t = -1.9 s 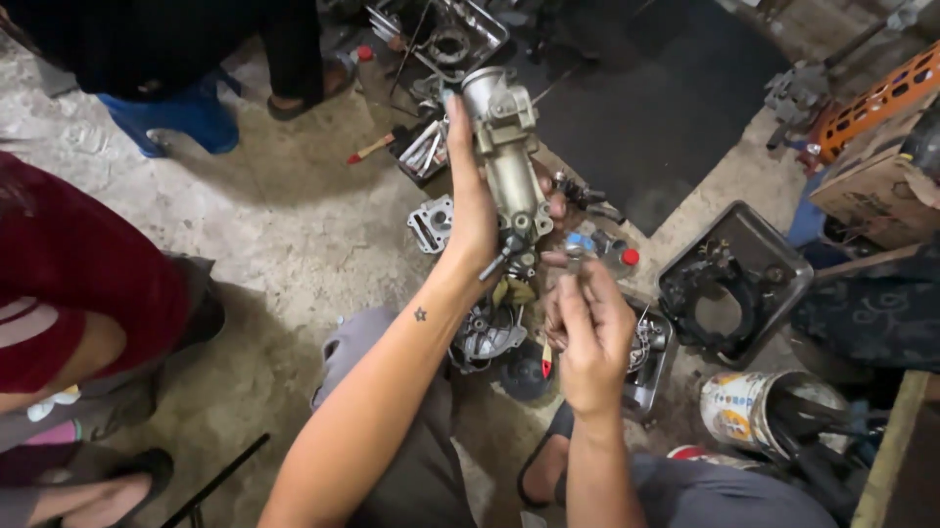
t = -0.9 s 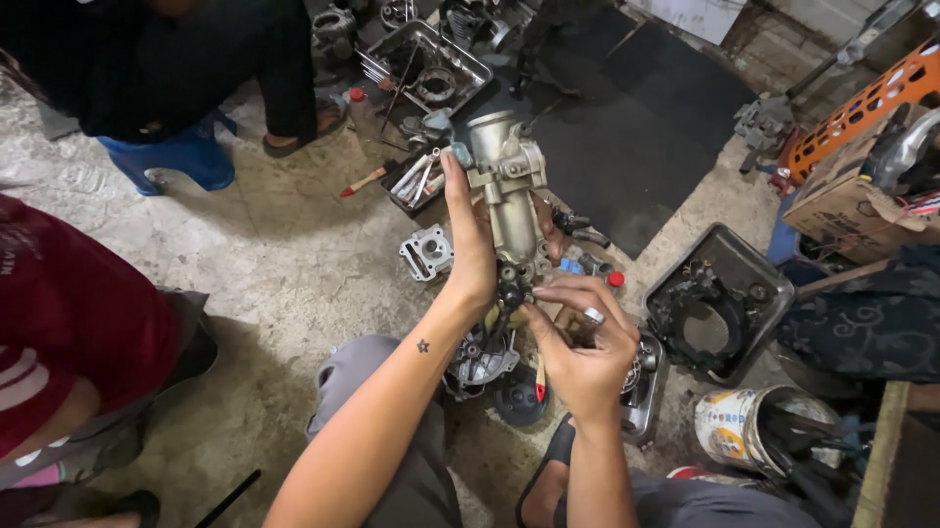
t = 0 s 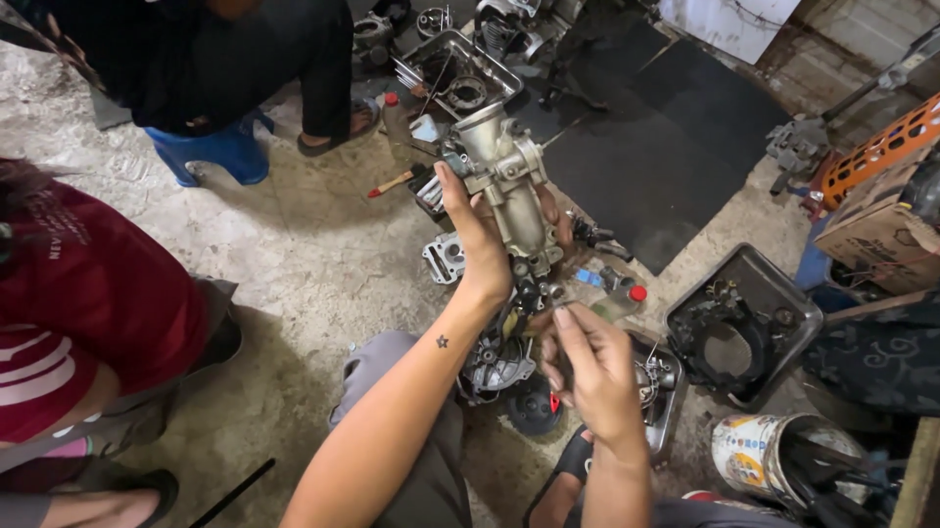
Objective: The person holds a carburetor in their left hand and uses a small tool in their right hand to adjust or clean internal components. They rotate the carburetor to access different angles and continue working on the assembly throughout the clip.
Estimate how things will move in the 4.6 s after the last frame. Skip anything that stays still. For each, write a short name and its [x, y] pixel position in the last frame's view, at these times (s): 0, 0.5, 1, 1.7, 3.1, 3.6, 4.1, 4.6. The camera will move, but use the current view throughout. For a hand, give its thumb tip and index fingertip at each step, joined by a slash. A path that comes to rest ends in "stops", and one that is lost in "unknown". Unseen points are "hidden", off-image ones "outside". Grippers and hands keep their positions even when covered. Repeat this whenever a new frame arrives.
silver carburetor with intake pipe: [508, 182] [562, 199] [547, 195] [511, 192] [554, 206] stops
small metal wrench: [560, 305] [545, 317] [567, 311] [572, 296] [628, 339] [635, 338] [639, 342] [645, 354]
black carburetor fitting with spout: [524, 298] [519, 308] [539, 300] [538, 290] [554, 299] [551, 296] [553, 298] [548, 304]
left hand: [463, 183]/[506, 187] [523, 191]/[563, 225] [498, 149]/[579, 231] [455, 174]/[553, 216] [509, 158]/[585, 231] [507, 160]/[580, 217] [512, 159]/[585, 230] [509, 160]/[584, 248]
right hand: [557, 317]/[535, 334] [540, 325]/[541, 352] [574, 315]/[570, 344] [569, 300]/[561, 340] [569, 304]/[573, 300] stops

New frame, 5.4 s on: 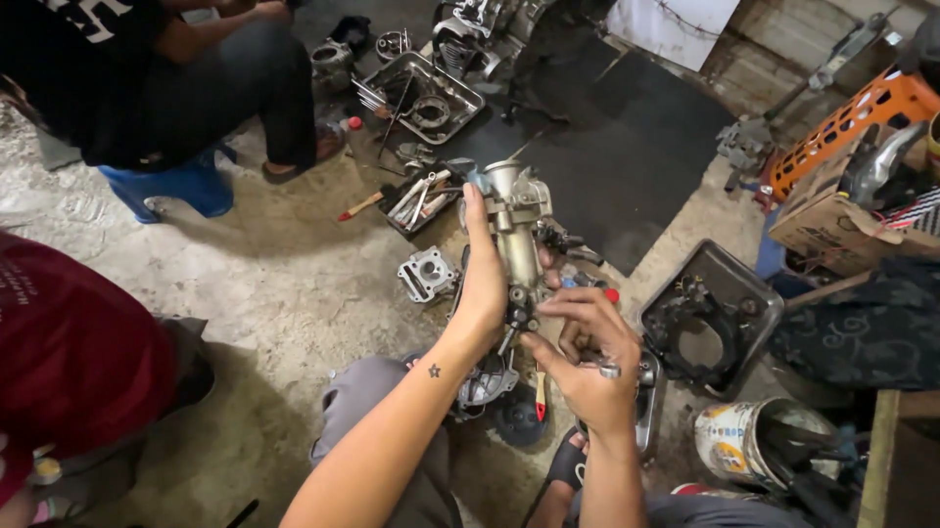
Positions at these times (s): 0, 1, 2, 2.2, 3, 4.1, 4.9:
small metal wrench: [601, 368] [604, 371] [611, 369] [608, 364] [612, 365] [620, 365] [606, 364]
left hand: [470, 191]/[540, 251] [472, 182]/[559, 255] stops

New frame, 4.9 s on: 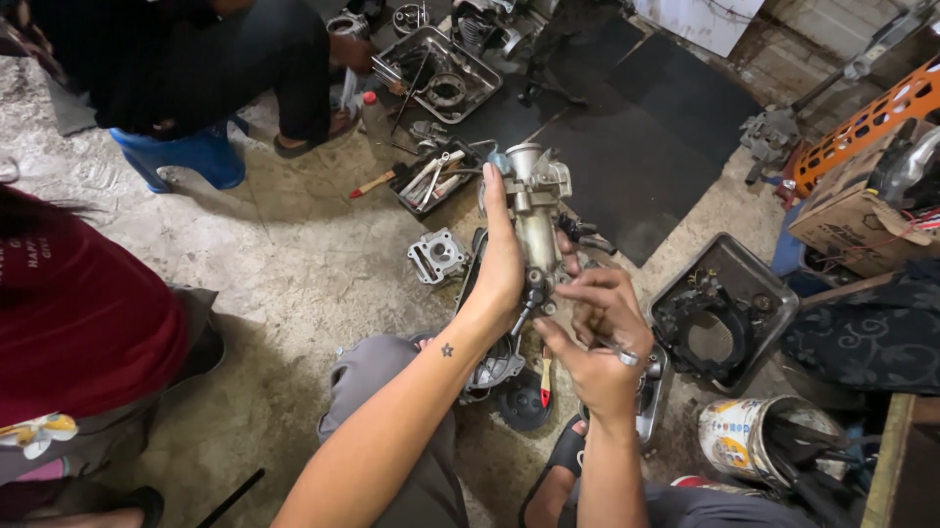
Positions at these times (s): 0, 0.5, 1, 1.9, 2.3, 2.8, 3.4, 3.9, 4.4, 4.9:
silver carburetor with intake pipe: [535, 211] [536, 211] [537, 209] [535, 209] [535, 209] [535, 208] [537, 207] [536, 209] [580, 262] [606, 282]
small metal wrench: [620, 353] [623, 359] [619, 352] [622, 351] [618, 346] [623, 351] [624, 347] [616, 339] [657, 402] [667, 436]
black carburetor fitting with spout: [532, 299] [532, 301] [533, 298] [537, 293] [537, 294] [537, 292] [540, 292] [545, 291] [577, 348] [600, 363]
left hand: [486, 164]/[571, 240] [487, 167]/[570, 240] [488, 169]/[564, 230] [489, 168]/[566, 232] [492, 166]/[568, 241] [489, 167]/[566, 227] [490, 165]/[564, 225] [491, 168]/[571, 241] [539, 218]/[607, 293] [574, 251]/[634, 315]
right hand: [541, 313]/[559, 289] [546, 312]/[555, 294] [542, 309]/[561, 284] [553, 307]/[561, 286] [547, 309]/[564, 289] [552, 307]/[561, 288] [556, 302]/[561, 293] [553, 314]/[569, 282] [598, 361]/[606, 349] [611, 384]/[625, 362]

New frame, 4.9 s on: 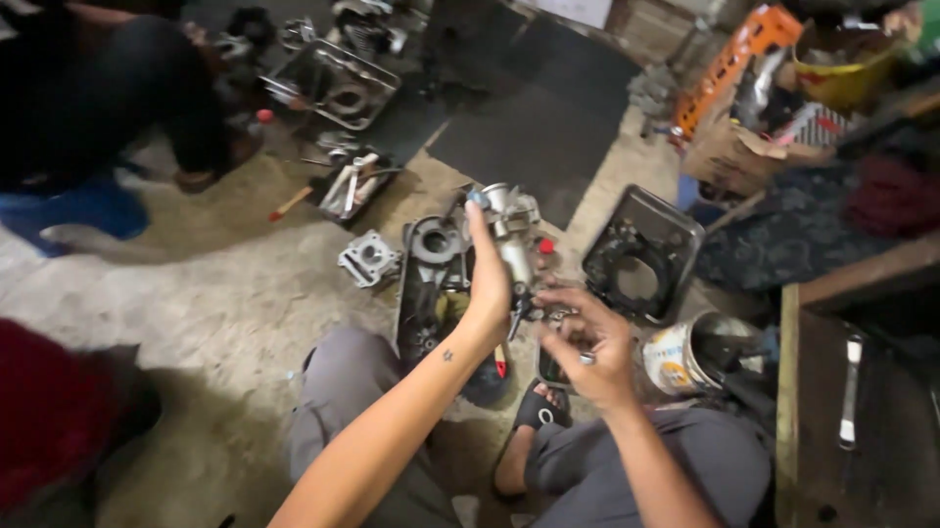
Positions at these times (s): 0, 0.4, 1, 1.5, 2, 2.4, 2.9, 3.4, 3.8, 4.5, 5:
silver carburetor with intake pipe: [510, 235] [507, 235] [492, 247] [511, 256] [502, 253] [498, 253] [498, 254] [500, 257] [499, 258] [500, 258] [513, 264]
small metal wrench: [585, 356] [567, 335] [548, 337] [559, 362] [547, 351] [548, 354] [546, 360] [551, 357] [553, 360] [548, 355] [563, 361]
black carburetor fitting with spout: [520, 309] [514, 304] [501, 310] [515, 322] [506, 319] [504, 319] [503, 319] [505, 321] [503, 323] [503, 320] [515, 325]
left hand: [474, 211]/[542, 260] [476, 210]/[532, 253] [460, 225]/[517, 270] [481, 230]/[536, 279] [469, 229]/[527, 282] [468, 229]/[524, 279] [468, 231]/[515, 274] [468, 231]/[523, 280] [470, 227]/[524, 277] [464, 225]/[522, 275] [480, 228]/[533, 276]
right hand: [530, 324]/[537, 301] [523, 323]/[535, 297] [508, 321]/[516, 313] [530, 332]/[529, 321] [514, 331]/[525, 321] [517, 328]/[523, 321] [519, 328]/[518, 316] [519, 328]/[523, 322] [520, 324]/[521, 314] [516, 326]/[523, 308] [530, 327]/[538, 316]

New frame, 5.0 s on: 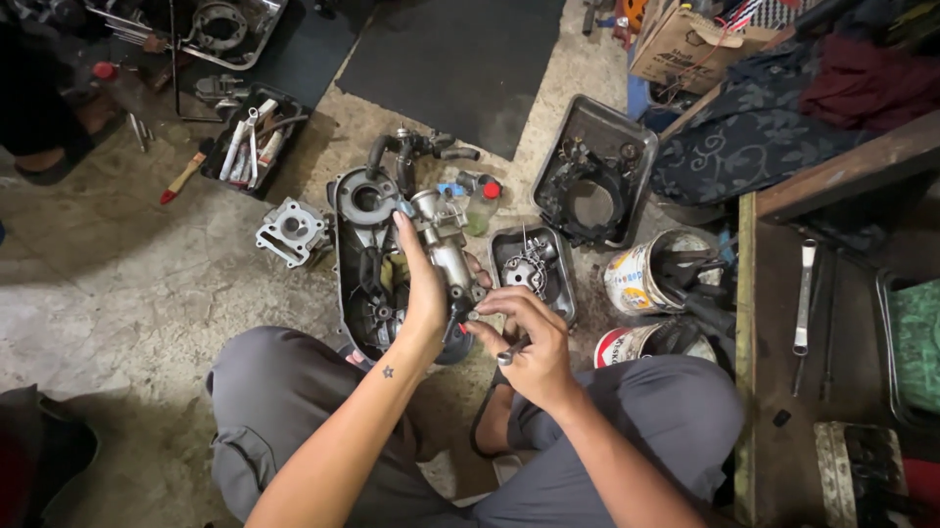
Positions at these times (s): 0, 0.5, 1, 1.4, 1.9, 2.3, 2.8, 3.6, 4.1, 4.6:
silver carburetor with intake pipe: [442, 242] [438, 244] [438, 244] [438, 244] [395, 211] [366, 209] [393, 197] [390, 206] [392, 207] [383, 206]
small metal wrench: [510, 353] [505, 357] [507, 337] [558, 298] [537, 339] [530, 372] [532, 372] [524, 374] [520, 373] [516, 373]
black carburetor fitting with spout: [455, 312] [455, 315] [466, 306] [515, 278] [529, 284] hidden hidden hidden hidden hidden
left hand: [393, 208]/[469, 250] [393, 206]/[474, 256] [394, 214]/[466, 248] [387, 213]/[461, 245] [318, 186]/[396, 191] [294, 185]/[354, 169] [329, 170]/[426, 201] [326, 182]/[336, 164] [327, 181]/[371, 163] [324, 178]/[399, 177]
right hand: [469, 320]/[475, 307] [469, 313]/[464, 305] [478, 301]/[475, 293] [542, 269]/[532, 260] [527, 274]/[532, 281] [544, 314]/[551, 319] [554, 326]/[550, 330] [523, 320]/[527, 324] [507, 317]/[513, 317] [477, 328]/[484, 334]

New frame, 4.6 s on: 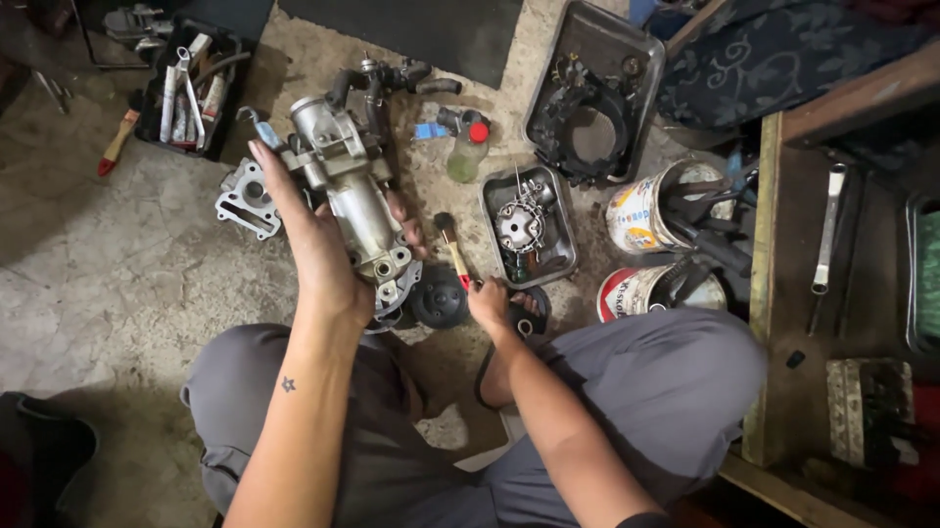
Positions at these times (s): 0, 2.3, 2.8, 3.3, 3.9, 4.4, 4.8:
silver carburetor with intake pipe: [348, 185] [398, 280] [391, 243] [358, 247] [363, 260] [363, 243] [362, 229]
small metal wrench: [519, 321] hidden [400, 376] stops
left hand: [260, 161]/[364, 141] [367, 277]/[396, 305] [274, 194]/[379, 180] [243, 219]/[403, 221] [237, 205]/[404, 257] [264, 199]/[397, 255] [262, 191]/[398, 214]
right hand: [474, 279]/[482, 284] [485, 230]/[490, 176] [432, 272]/[426, 205] [506, 203]/[490, 192] [492, 214]/[486, 196] [472, 223]/[469, 207] [459, 229]/[455, 212]

